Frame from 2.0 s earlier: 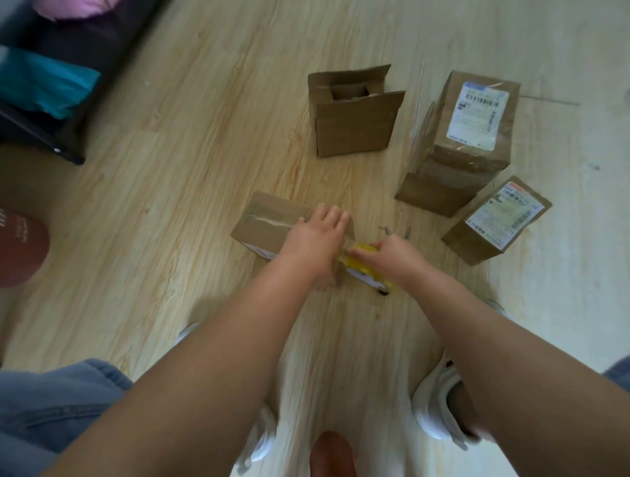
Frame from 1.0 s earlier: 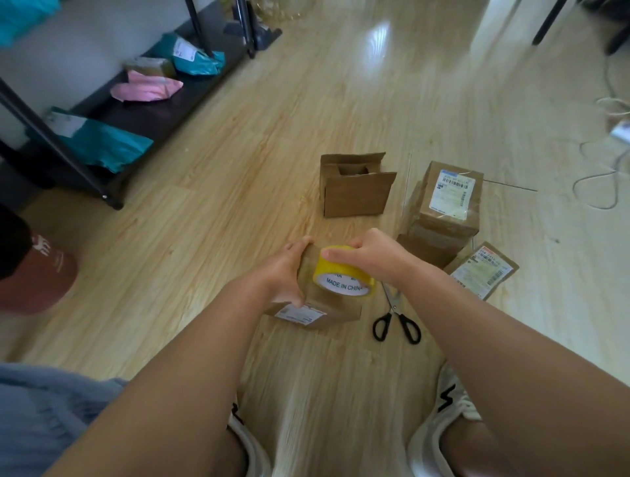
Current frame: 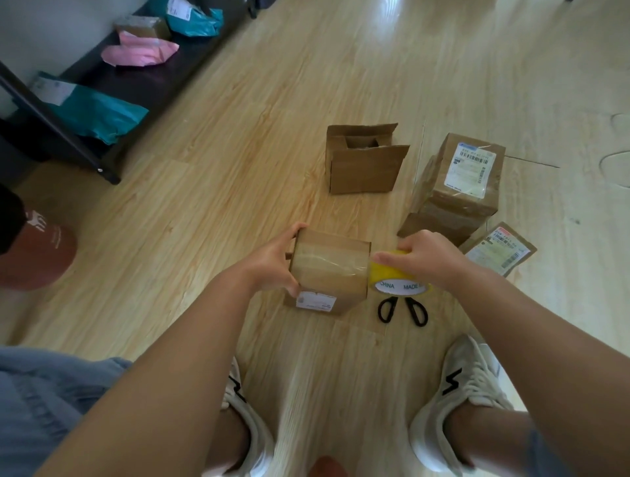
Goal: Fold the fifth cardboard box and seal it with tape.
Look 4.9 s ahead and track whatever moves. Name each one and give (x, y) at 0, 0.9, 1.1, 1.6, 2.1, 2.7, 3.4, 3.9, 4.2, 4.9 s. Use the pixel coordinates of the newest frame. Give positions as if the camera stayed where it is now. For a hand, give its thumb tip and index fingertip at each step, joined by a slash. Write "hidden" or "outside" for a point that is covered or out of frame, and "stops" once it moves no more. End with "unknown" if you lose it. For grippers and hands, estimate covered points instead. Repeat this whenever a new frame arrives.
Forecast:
small cardboard box with white and yellow label: (329, 271) (320, 267) (315, 265) (315, 262) (321, 260) (316, 260) (318, 254) (313, 278) stops
yellow roll of packing tape: (398, 273) (379, 271) (377, 262) (372, 254) (372, 251) (365, 250) stops
black-handled scissors: (403, 299) (403, 299) (403, 299) (403, 299) (403, 299) (403, 299) (398, 289) (393, 272) (401, 300) (364, 275)
left hand: (302, 299)/(311, 227) (346, 293)/(341, 234) (342, 287)/(331, 233) (350, 271)/(322, 233) (334, 257)/(327, 228) (328, 252)/(321, 224) (327, 250)/(320, 225) (315, 251)/(305, 225) (312, 249)/(302, 226) (314, 247)/(317, 227)
right hand: (370, 254)/(410, 267) (357, 264)/(379, 270) (363, 255)/(374, 257) (363, 243)/(377, 235) (355, 257)/(370, 241) (402, 285)/(411, 293) (390, 308)/(396, 315) (373, 285)/(376, 300) (395, 298)/(382, 342) (346, 283)/(353, 305)

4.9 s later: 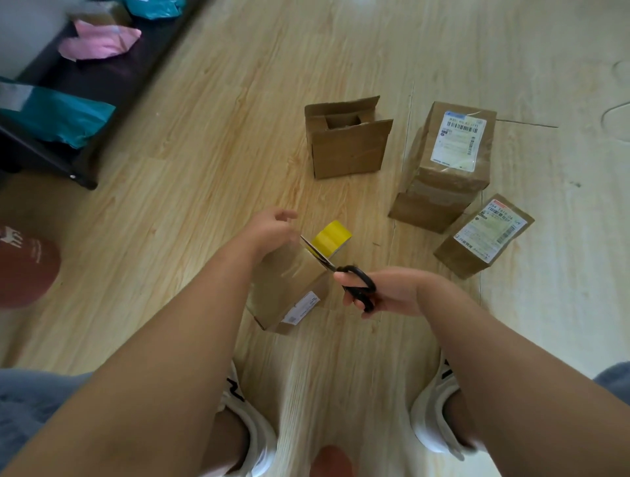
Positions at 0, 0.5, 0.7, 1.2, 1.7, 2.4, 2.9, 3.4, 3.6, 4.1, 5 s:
small cardboard box with white and yellow label: (286, 284) (294, 277) (294, 277) (294, 277) (294, 277) (294, 277) (294, 277) (290, 269) (288, 269) (284, 281) (284, 299)
yellow roll of packing tape: (329, 240) (326, 233) (323, 230) (326, 226) (327, 212) (350, 238) (380, 249) (398, 267) (396, 269) (395, 279) (395, 279)
black-handled scissors: (341, 271) (337, 263) (337, 265) (350, 273) (391, 280) (397, 299) stops
left hand: (296, 239)/(300, 217) (324, 231)/(309, 225) (325, 228)/(310, 223) (324, 226)/(320, 221) (327, 213)/(322, 209) (349, 232)/(351, 229) (314, 215)/(318, 193) (294, 231)/(293, 240) (293, 230)/(293, 243) (270, 263)/(246, 243) (258, 236)/(267, 244)
right hand: (331, 276)/(341, 297) (329, 278)/(337, 292) (331, 286)/(343, 298) (336, 286)/(361, 305) (387, 289)/(405, 306) (373, 256)/(379, 210) (391, 261)/(388, 251) (410, 286)/(403, 278) (408, 291)/(402, 278) (316, 256)/(318, 236) (333, 255)/(333, 242)

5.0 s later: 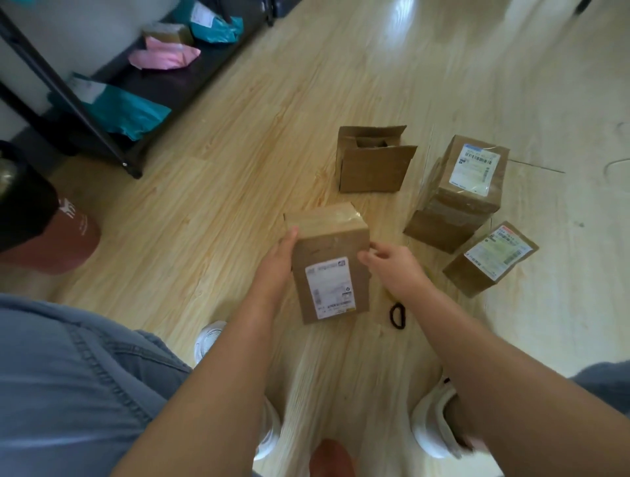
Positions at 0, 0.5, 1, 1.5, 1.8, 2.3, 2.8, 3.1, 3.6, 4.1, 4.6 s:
small cardboard box with white and yellow label: (329, 264) (360, 251) (340, 244) (347, 261) (343, 258) (352, 260) (348, 263) (345, 272) (335, 267) (327, 275) (325, 277)
left hand: (299, 222)/(300, 234) (334, 252)/(315, 212) (312, 232)/(301, 235) (302, 239)/(306, 247) (296, 237)/(305, 253) (314, 241)/(314, 246) (284, 226)/(311, 258) (282, 232)/(308, 271) (315, 281)/(312, 276) (301, 284)/(291, 273) (298, 285)/(294, 273)
right hand: (360, 249)/(359, 240) (397, 206)/(386, 219) (366, 236)/(373, 233) (384, 220)/(382, 253) (379, 223)/(375, 241) (391, 218)/(391, 244) (392, 207)/(383, 234) (370, 251)/(373, 248) (356, 293)/(366, 281) (389, 284)/(386, 275) (416, 293)/(407, 291)

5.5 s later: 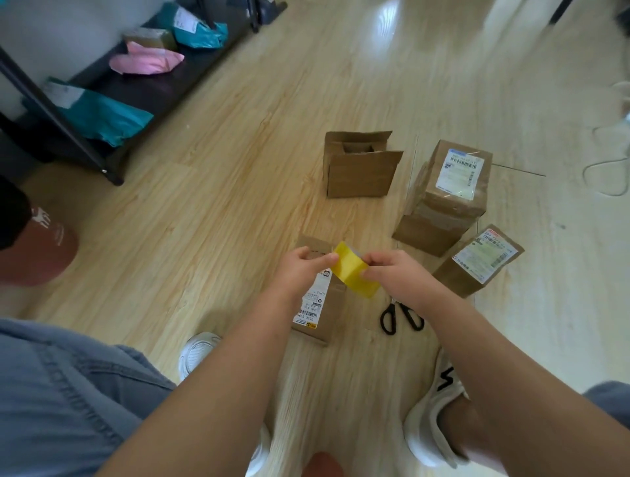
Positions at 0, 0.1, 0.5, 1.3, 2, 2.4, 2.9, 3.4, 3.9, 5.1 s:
yellow roll of packing tape: (355, 269) (355, 270) (351, 268) (350, 281) (355, 298) (376, 301) (388, 269) (376, 261) (369, 266) (367, 263)
left hand: (339, 254)/(317, 249) (339, 256)/(330, 255) (323, 260)/(323, 256) (319, 262)/(324, 267) (321, 272)/(304, 254) (311, 252)/(296, 244) (283, 224)/(269, 221) (282, 242)/(272, 240) (292, 256)/(297, 259) (316, 243)/(294, 233)
right hand: (364, 274)/(352, 273) (363, 274)/(351, 273) (361, 277)/(352, 275) (356, 282)/(350, 287) (342, 276)/(356, 296) (346, 278)/(372, 297) (369, 244)/(385, 267) (360, 249)/(378, 247) (357, 254)/(371, 251) (360, 254)/(371, 255)

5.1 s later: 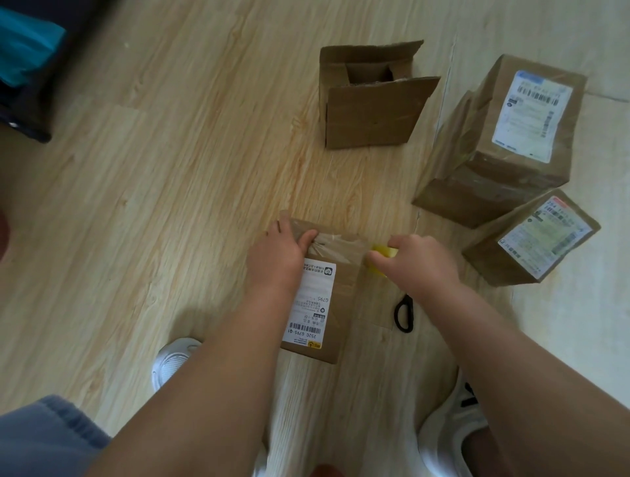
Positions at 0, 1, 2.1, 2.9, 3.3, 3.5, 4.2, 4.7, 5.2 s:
small cardboard box with white and yellow label: (315, 290) (311, 291) (301, 303) (302, 315) (301, 315) (303, 317) (303, 320) stops
yellow roll of packing tape: (382, 259) (386, 266) (373, 256) (369, 249) (368, 258) stops
black-handled scissors: (407, 303) (407, 303) (407, 303) (407, 303) (407, 303) (411, 287) (399, 278) (366, 320) (345, 292)
left hand: (311, 226)/(281, 208) (338, 276)/(338, 240) (324, 283)/(324, 249) (318, 285)/(313, 248) (317, 281)/(309, 245) (318, 285)/(310, 247) (319, 282)/(314, 243) (317, 286)/(309, 244) (316, 287)/(308, 245)
right hand: (372, 243)/(386, 238) (366, 253)/(382, 262) (360, 247)/(373, 245) (355, 240)/(372, 212) (415, 270)/(425, 275) (414, 301)/(433, 308) (389, 305)/(386, 300) (354, 331)/(373, 360) (328, 298)/(346, 324)

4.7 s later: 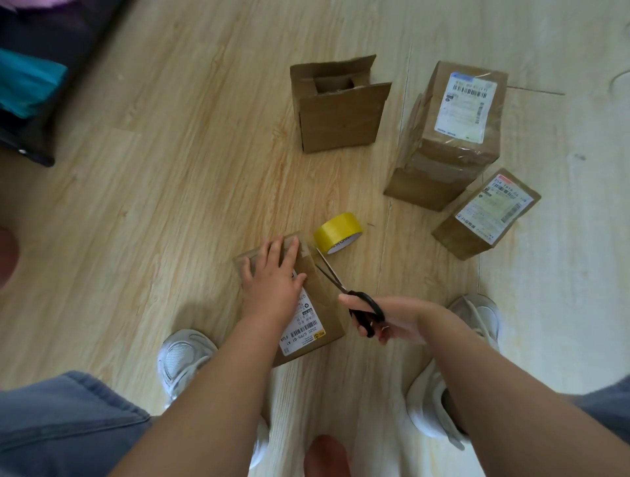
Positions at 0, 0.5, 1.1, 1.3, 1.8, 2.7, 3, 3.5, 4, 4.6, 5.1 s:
yellow roll of packing tape: (338, 233) (338, 233) (338, 233) (338, 233) (338, 233) (338, 233) (352, 228) (343, 199) (347, 185) (346, 193) (356, 204)
black-handled scissors: (348, 294) (327, 271) (328, 265) (337, 270) (349, 283) (357, 271) (360, 275) (361, 295) (400, 275) (387, 278) (387, 278)
left hand: (301, 267)/(291, 231) (301, 268)/(291, 232) (301, 268)/(291, 232) (301, 268)/(291, 232) (301, 240)/(283, 225) (296, 228)/(290, 234) (344, 225)/(336, 216) (336, 216)/(334, 207) (339, 197)/(336, 193) (344, 208)/(341, 204) (348, 222)/(351, 229)
right hand: (334, 298)/(355, 325) (311, 274)/(329, 299) (311, 265)/(328, 294) (319, 273)/(346, 299) (331, 293)/(359, 300) (342, 286)/(371, 293) (346, 289)/(375, 294) (348, 310)/(378, 313) (396, 288)/(420, 287) (377, 202)/(373, 219) (367, 233)/(368, 235)

